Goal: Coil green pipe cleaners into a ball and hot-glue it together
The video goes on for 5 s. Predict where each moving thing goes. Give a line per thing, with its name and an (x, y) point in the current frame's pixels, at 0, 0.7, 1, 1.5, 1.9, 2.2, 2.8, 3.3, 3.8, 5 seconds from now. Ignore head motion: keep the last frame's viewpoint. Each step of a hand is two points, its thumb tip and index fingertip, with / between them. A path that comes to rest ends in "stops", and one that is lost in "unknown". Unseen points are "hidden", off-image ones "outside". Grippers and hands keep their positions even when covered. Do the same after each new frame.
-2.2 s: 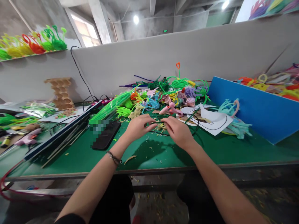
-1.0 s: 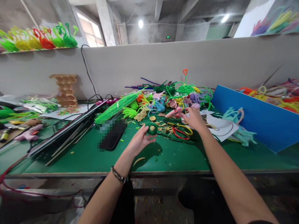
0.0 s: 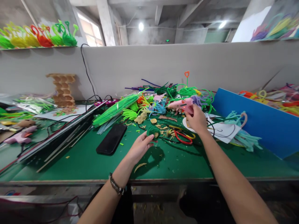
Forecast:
dark green pipe cleaner ball: (153, 135) (151, 146) (155, 148) (155, 149) (155, 149) (155, 150) (146, 131) (147, 137) hidden hidden
pink hot glue gun: (184, 105) (178, 114) (168, 120) (164, 122) (165, 123) (168, 120) (185, 113) (187, 114) (184, 115) (183, 116)
left hand: (156, 135)/(154, 134) (156, 134)/(156, 134) (156, 132)/(159, 128) (155, 133)/(155, 134) (156, 133)/(154, 138) (158, 134)/(156, 140) (148, 132)/(150, 134) (149, 139)/(150, 139) (162, 166)/(166, 171) (173, 182)/(173, 183)
right hand: (186, 111)/(186, 107) (173, 124)/(178, 125) (164, 131)/(166, 130) (160, 133)/(163, 133) (160, 134)/(163, 133) (164, 131)/(168, 130) (177, 121)/(181, 123) (180, 123)/(181, 122) (178, 124)/(179, 122) (178, 126)/(179, 124)

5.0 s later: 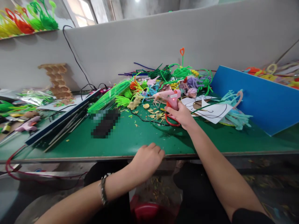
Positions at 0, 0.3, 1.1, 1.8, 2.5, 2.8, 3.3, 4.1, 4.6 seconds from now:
dark green pipe cleaner ball: hidden hidden (133, 124) (142, 124) stops
pink hot glue gun: (169, 96) (168, 97) (171, 96) (171, 102) (169, 107) stops
left hand: (158, 157)/(159, 158) (151, 145)/(152, 141) (130, 113)/(137, 115) (147, 127)/(141, 119) (145, 129)/(138, 118) stops
right hand: (164, 107)/(167, 106) (162, 108)/(166, 106) (161, 108)/(171, 107) (164, 113)/(174, 111) (168, 117)/(175, 117) (167, 118)/(176, 120) (168, 116)/(177, 119) (170, 115)/(175, 116) (169, 115)/(178, 120)

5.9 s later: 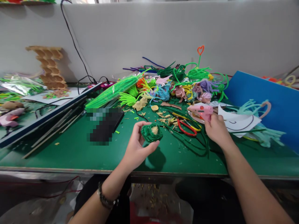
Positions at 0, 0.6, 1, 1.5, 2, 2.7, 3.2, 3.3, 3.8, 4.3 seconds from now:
dark green pipe cleaner ball: (152, 133) (149, 132) (152, 131) (153, 136) (155, 138) (156, 138) stops
dark green pipe cleaner: (184, 143) (173, 134) (191, 128) (184, 142) (181, 143) (177, 144) (177, 146) (177, 146) (193, 135) (194, 133)
left hand: (159, 142)/(148, 127) (160, 136)/(146, 125) (155, 134)/(152, 123) (163, 142)/(156, 126) (167, 145)/(157, 127) (164, 145)/(160, 129) (162, 148)/(161, 129) (160, 146)/(160, 129) (158, 142)/(160, 130) (157, 144)/(161, 131)
right hand: (204, 120)/(204, 116) (172, 135)/(168, 135) (184, 125)/(178, 128) (173, 137)/(174, 147) (169, 138)/(172, 148) (165, 140)/(170, 149) (165, 142)/(172, 151) (164, 142)/(172, 152) (163, 145)/(169, 155) (162, 147)/(169, 157)

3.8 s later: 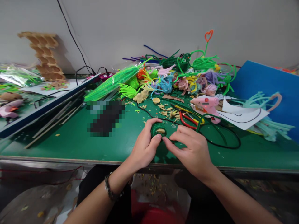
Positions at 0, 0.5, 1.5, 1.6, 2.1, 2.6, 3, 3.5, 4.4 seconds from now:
dark green pipe cleaner: (199, 126) (200, 124) (194, 122) (194, 122) (182, 119) (169, 126) (167, 124) (175, 128) (183, 128)
left hand: (159, 134)/(161, 122) (158, 136)/(163, 123) (152, 137)/(156, 121) (153, 136)/(156, 120) (153, 137)/(155, 119) (155, 138)/(157, 117) (156, 138)/(159, 118) (154, 138)/(160, 118) (156, 143)/(165, 120)

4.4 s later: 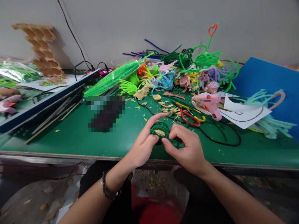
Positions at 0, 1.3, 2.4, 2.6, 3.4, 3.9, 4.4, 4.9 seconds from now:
dark green pipe cleaner ball: (160, 132) (175, 122) stops
left hand: (157, 139)/(167, 116) (149, 113)/(146, 126) (161, 127)/(161, 132) (159, 125)/(166, 127) (163, 129)/(167, 135) (166, 134)/(168, 137) (166, 131)/(169, 137) (163, 139)/(157, 146)
right hand: (163, 137)/(174, 147) (171, 131)/(176, 114) stops

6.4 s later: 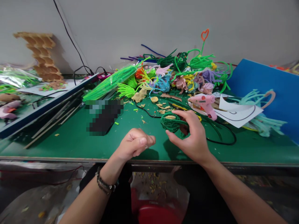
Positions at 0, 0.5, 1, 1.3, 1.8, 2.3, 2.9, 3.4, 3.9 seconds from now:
dark green pipe cleaner ball: (171, 122) (170, 123) (169, 125) (168, 130) (169, 130) (160, 136) (159, 137) (153, 133) (157, 134)
dark green pipe cleaner: (183, 123) (183, 123) (182, 127) (181, 133) (182, 134) (172, 143) (170, 145) (166, 141) (171, 142)
left hand: (148, 139)/(134, 155) (158, 163)/(161, 191) (172, 184)/(179, 199) (165, 164)/(186, 181) (128, 123)/(141, 124) (159, 140)/(163, 124) (157, 140)/(162, 126) (151, 137)/(155, 120) (153, 137)/(159, 120)
right hand: (167, 130)/(171, 114) (167, 130)/(170, 114) (166, 133)/(170, 116) (165, 138)/(169, 120) (164, 139)/(170, 121) (157, 143)/(161, 130) (155, 145)/(159, 132) (152, 153)/(152, 127) (159, 140)/(156, 128)

